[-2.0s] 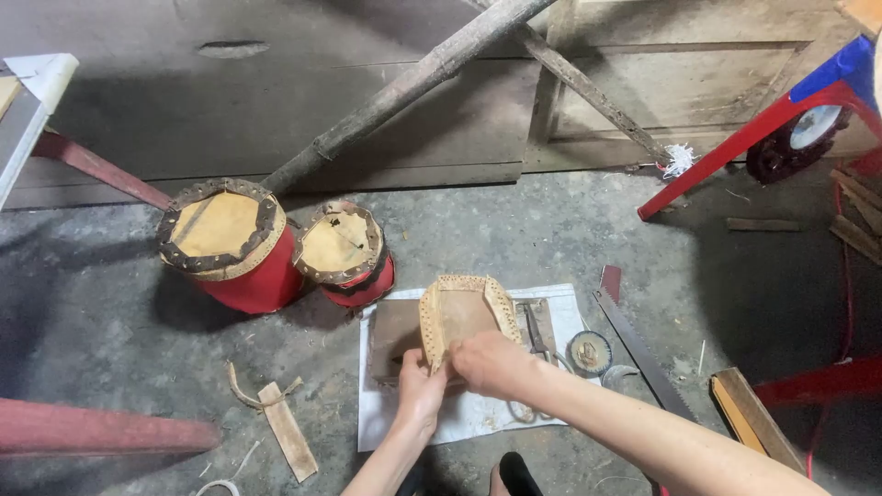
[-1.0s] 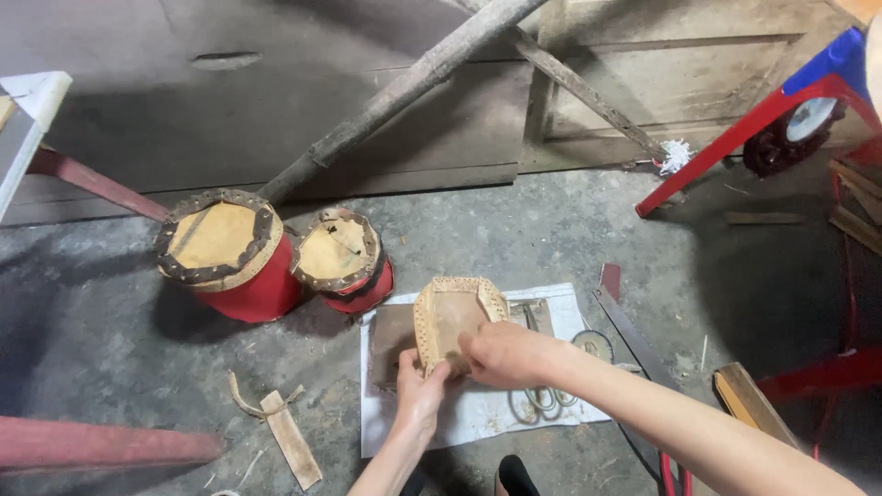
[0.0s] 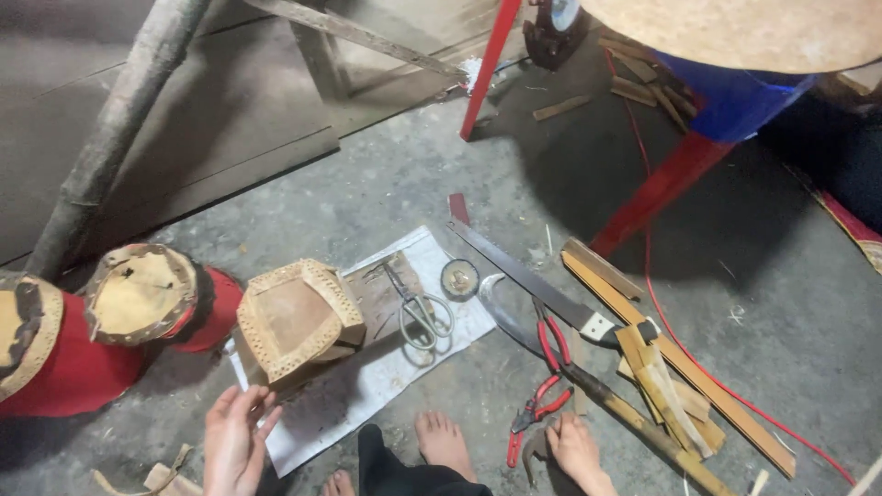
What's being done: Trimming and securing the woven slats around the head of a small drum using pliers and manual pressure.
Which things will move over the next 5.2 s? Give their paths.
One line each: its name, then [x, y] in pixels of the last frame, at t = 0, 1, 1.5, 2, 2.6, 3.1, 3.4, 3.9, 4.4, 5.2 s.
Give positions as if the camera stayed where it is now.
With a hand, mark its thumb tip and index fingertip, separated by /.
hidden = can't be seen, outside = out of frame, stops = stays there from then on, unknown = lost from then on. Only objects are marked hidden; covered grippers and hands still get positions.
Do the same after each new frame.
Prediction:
small wooden drum with woven rim: [298, 325] [298, 325] [298, 325] [298, 325] [268, 342] [264, 337] stops
red and black handled cutting pliers: [531, 416] [531, 416] [531, 416] [548, 415] [356, 368] [293, 367] [286, 370] [285, 375] [270, 379] [260, 382]
left hand: [253, 393]/[244, 385] [255, 407]/[243, 398] [247, 414]/[239, 409] [264, 400]/[253, 387] [270, 394]/[290, 392] [276, 391]/[290, 390] stops
right hand: [548, 430]/[560, 426] [566, 366]/[575, 367] [561, 341]/[560, 324] [568, 405]/[566, 393] [386, 367]/[367, 348] [317, 339]/[287, 309] [308, 348]/[280, 314] [312, 351]/[280, 318] [303, 358]/[268, 323] [293, 360]/[287, 334]

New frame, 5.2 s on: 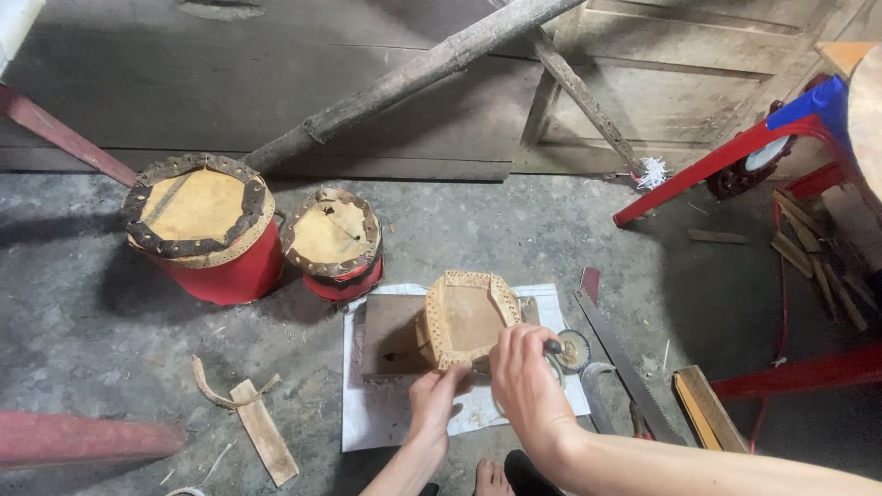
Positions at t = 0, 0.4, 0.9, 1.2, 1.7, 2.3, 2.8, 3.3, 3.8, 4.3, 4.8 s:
red and black handled cutting pliers: [488, 365] [514, 372] [537, 385] [535, 402] [484, 424] [456, 410] [455, 408] [462, 408] [471, 416] [469, 415] [480, 407]
left hand: [463, 368]/[469, 376] [463, 370]/[468, 374] [470, 385]/[471, 374] [472, 382]/[471, 376] [459, 391]/[456, 378] [464, 376]/[468, 362] [465, 376]/[469, 357] [471, 374]/[473, 357] [469, 378]/[477, 359] stops
right hand: [540, 363]/[543, 338] [554, 367]/[558, 354] [565, 399]/[561, 402] [554, 421]/[547, 427] [486, 446]/[471, 425] [454, 428]/[447, 409] [456, 430]/[448, 409] [458, 429]/[451, 414] [476, 435]/[464, 443] [474, 430]/[460, 439] [485, 428]/[480, 409]

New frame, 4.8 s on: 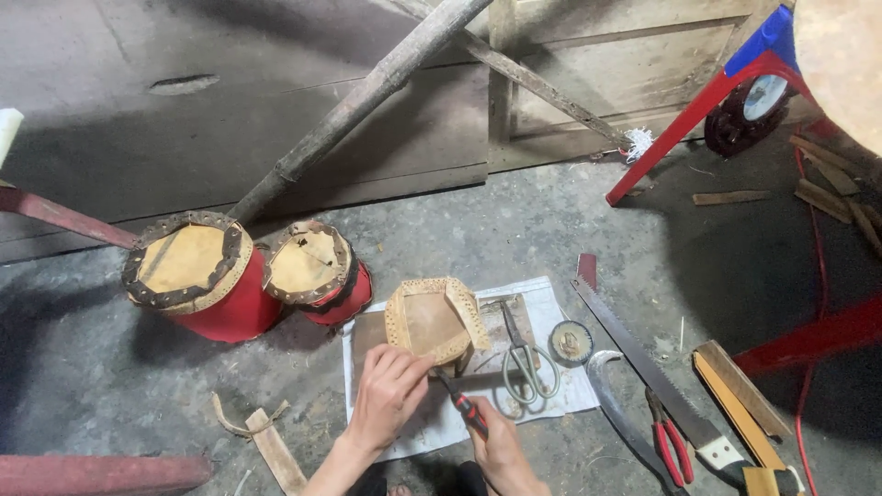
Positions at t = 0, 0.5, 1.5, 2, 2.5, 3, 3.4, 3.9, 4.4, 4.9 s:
red and black handled cutting pliers: [464, 406] [455, 415] [459, 410] [460, 414] [464, 408] [469, 404] [471, 402] [470, 405] [475, 408] [512, 419]
left hand: [425, 380]/[431, 359] [424, 379]/[430, 359] [424, 379]/[431, 360] [426, 376]/[432, 352] [415, 385]/[405, 377] [416, 375]/[424, 380] [424, 369]/[429, 380] [428, 369]/[435, 373] stops
right hand: [470, 426]/[464, 408] [461, 427]/[451, 442] [461, 428]/[450, 424] [460, 429]/[453, 435] [464, 425]/[454, 419] [476, 424]/[463, 401] [473, 417]/[467, 396] [471, 417]/[469, 397] [485, 430]/[476, 400] [521, 442]/[516, 413]

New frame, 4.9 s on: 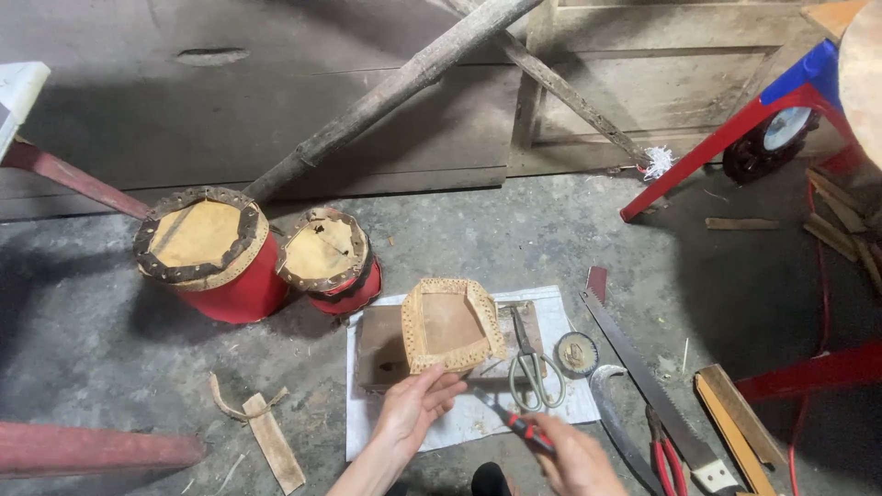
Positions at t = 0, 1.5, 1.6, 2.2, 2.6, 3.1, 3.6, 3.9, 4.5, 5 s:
red and black handled cutting pliers: [520, 424] [466, 363] [464, 363] [463, 364] [460, 366] [486, 353] [492, 357] [483, 355] [462, 359] [451, 365]
right hand: [528, 449]/[524, 419] [506, 331]/[501, 317] [502, 328]/[499, 318] [499, 348]/[500, 318] [486, 331]/[488, 316] [523, 336]/[526, 328] [534, 341]/[536, 348] [522, 344]/[528, 347] [522, 365]/[527, 346] [502, 365]/[506, 348]

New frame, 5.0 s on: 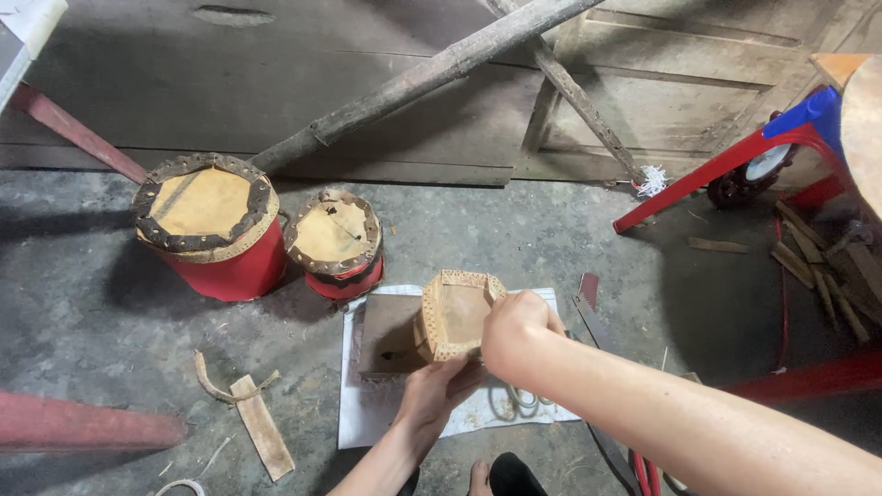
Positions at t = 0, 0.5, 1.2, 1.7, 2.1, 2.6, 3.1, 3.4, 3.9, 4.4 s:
red and black handled cutting pliers: [481, 354] [477, 356] [497, 357] [479, 356] [483, 354] [496, 355] [490, 363] [504, 350] [498, 359] [479, 359]
right hand: [532, 356]/[536, 340] [480, 356]/[526, 356] [490, 375]/[549, 360] [523, 344]/[547, 333] [489, 361]/[529, 358] [489, 371]/[539, 368] [537, 358]/[557, 351] [510, 348]/[558, 369] [494, 372]/[552, 365] [531, 354]/[556, 351]

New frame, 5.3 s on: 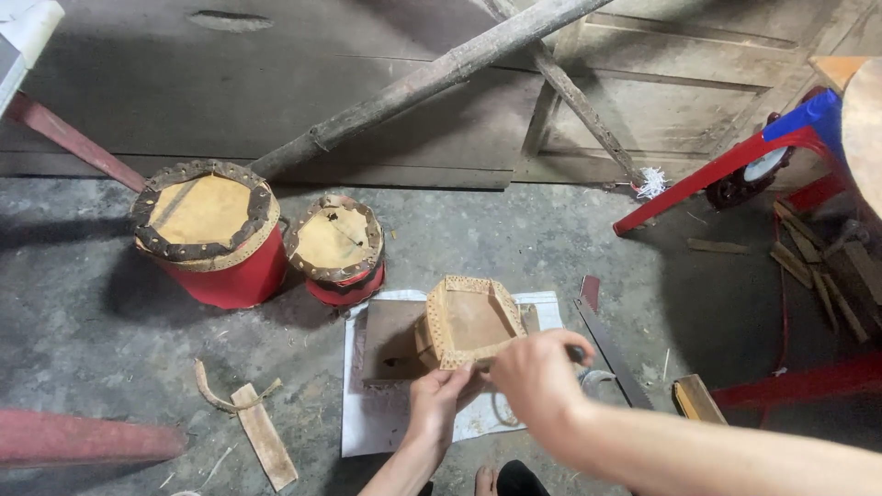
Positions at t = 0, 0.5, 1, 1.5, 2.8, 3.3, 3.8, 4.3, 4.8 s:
red and black handled cutting pliers: [487, 366] [497, 358] [488, 364] [490, 363] [519, 359] [556, 360] hidden hidden hidden
left hand: [466, 367]/[476, 375] [470, 367]/[479, 372] [464, 369]/[477, 372] [471, 373]/[481, 378] [469, 382]/[471, 375] [464, 381]/[464, 374] [445, 383]/[450, 365] [452, 386]/[453, 366] [454, 377]/[456, 379]
right hand: [556, 366]/[565, 365] [517, 362]/[540, 355] [532, 375]/[551, 368] [501, 384]/[549, 366] [528, 374]/[554, 376] [569, 386]/[560, 372] outside/[583, 487] [500, 408]/[498, 392] [482, 376]/[484, 346]

